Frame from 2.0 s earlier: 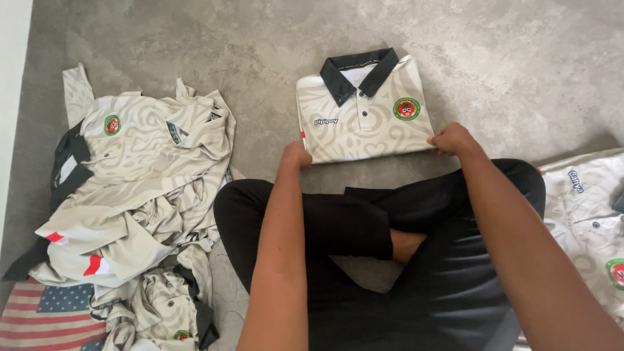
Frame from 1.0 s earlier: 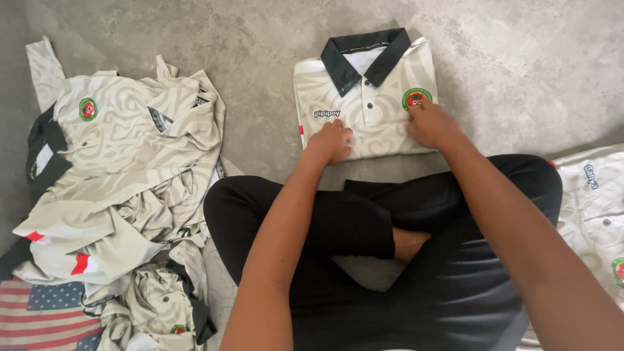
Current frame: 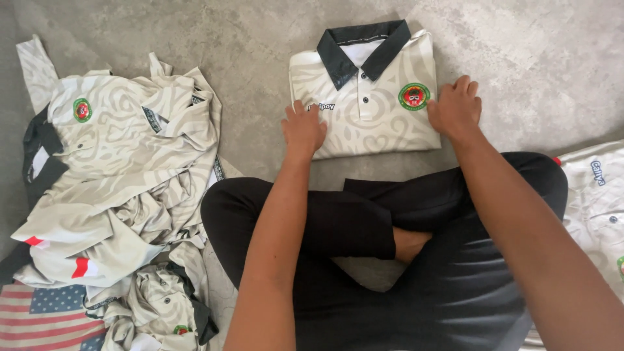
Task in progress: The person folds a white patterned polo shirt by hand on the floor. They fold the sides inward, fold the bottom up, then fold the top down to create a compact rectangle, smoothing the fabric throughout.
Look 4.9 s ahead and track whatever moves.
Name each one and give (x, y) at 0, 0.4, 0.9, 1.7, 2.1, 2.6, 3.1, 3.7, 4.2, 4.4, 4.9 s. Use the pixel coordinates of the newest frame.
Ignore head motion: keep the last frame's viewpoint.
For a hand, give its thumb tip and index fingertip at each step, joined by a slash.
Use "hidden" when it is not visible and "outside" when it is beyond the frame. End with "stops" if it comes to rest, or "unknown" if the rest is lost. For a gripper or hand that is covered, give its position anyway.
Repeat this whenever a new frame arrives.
left hand: (323, 125)/(314, 111) (348, 141)/(346, 129) (350, 144)/(349, 131) (329, 119)/(309, 100) (348, 114)/(330, 88) (344, 100)/(320, 73) (343, 100)/(322, 75) (338, 100)/(323, 76) (336, 91)/(312, 68) (346, 103)/(333, 77) (315, 98)/(294, 81)
right hand: (428, 104)/(446, 95) (395, 122)/(397, 111) (401, 116)/(402, 103) (393, 117)/(398, 106) (382, 114)/(387, 84) (378, 99)/(389, 66) (396, 76)/(414, 50) (384, 89)/(396, 59) (383, 90)/(395, 61) (384, 90)/(396, 60) (388, 91)/(400, 62)

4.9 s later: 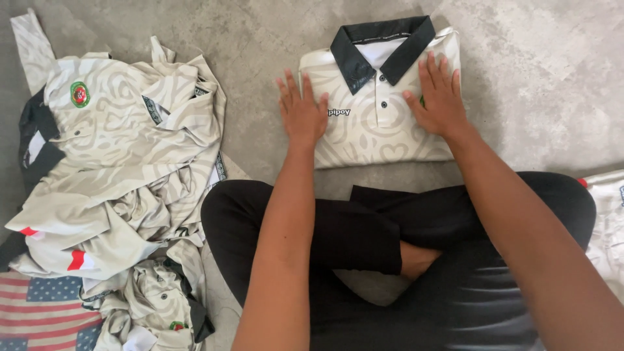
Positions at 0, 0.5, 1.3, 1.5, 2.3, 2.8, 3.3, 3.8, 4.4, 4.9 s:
folded white patterned polo shirt with dark collar: (380, 98) (381, 100) (379, 99) (379, 99) (383, 115) (383, 113) stops
left hand: (325, 94)/(303, 73) (361, 156)/(357, 123) (328, 144)/(311, 135) (321, 149)/(310, 139) (327, 124)/(302, 119) (320, 95)/(298, 100) (324, 88)/(305, 94) (336, 85)/(318, 93) (332, 85)/(320, 49) (329, 93)/(348, 75)
right hand: (406, 92)/(421, 60) (395, 143)/(404, 110) (431, 130)/(455, 126) (439, 126)/(451, 125) (439, 112)/(472, 107) (442, 83)/(462, 87) (434, 74)/(448, 80) (430, 75)/(440, 77) (439, 74)/(438, 45) (433, 79)/(420, 63)

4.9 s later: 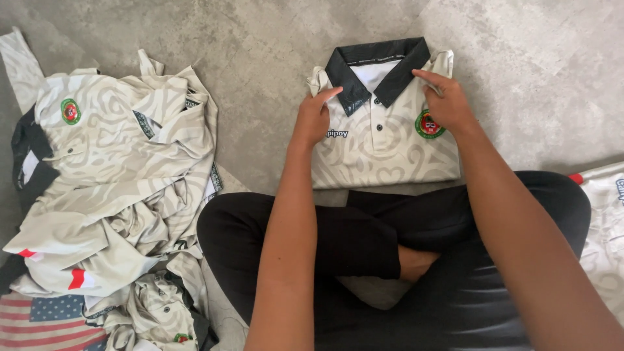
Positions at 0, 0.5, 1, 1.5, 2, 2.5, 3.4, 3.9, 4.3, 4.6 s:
folded white patterned polo shirt with dark collar: (381, 123) (380, 122) (380, 122) (380, 124) (381, 123) (391, 113) outside outside outside outside
left hand: (322, 106)/(341, 88) (328, 110)/(342, 87) (335, 109)/(339, 89) (341, 109)/(341, 94) (338, 107)/(341, 93) (347, 96)/(355, 71) outside outside outside outside
right hand: (427, 88)/(413, 73) (415, 94)/(410, 71) (419, 93)/(409, 72) (414, 97)/(405, 74) (417, 96)/(406, 73) (428, 89)/(420, 62) outside outside outside outside

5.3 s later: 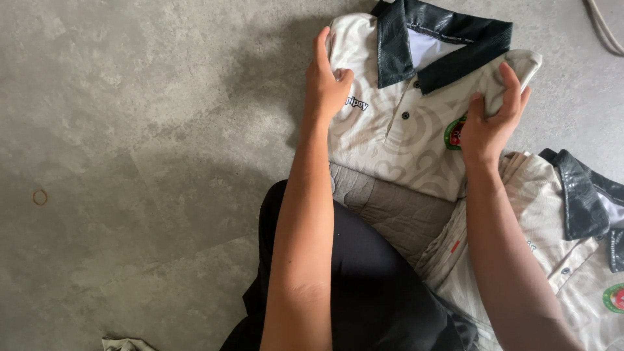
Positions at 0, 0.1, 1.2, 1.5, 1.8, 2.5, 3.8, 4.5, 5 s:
left hand: (343, 71)/(329, 30) (343, 67)/(332, 26) (410, 92)/(403, 55) (404, 98)/(401, 62) (401, 97)/(398, 62) (368, 90)/(353, 71) (379, 174)/(367, 152) (381, 154)/(370, 131) (390, 128)/(361, 84)
right hand: (481, 99)/(500, 68) (487, 98)/(505, 66) (408, 111)/(435, 78) (410, 111)/(438, 80) (409, 111)/(438, 79) (406, 115)/(438, 82) (396, 136)/(434, 95) (397, 140)/(438, 109) (401, 143)/(440, 110)

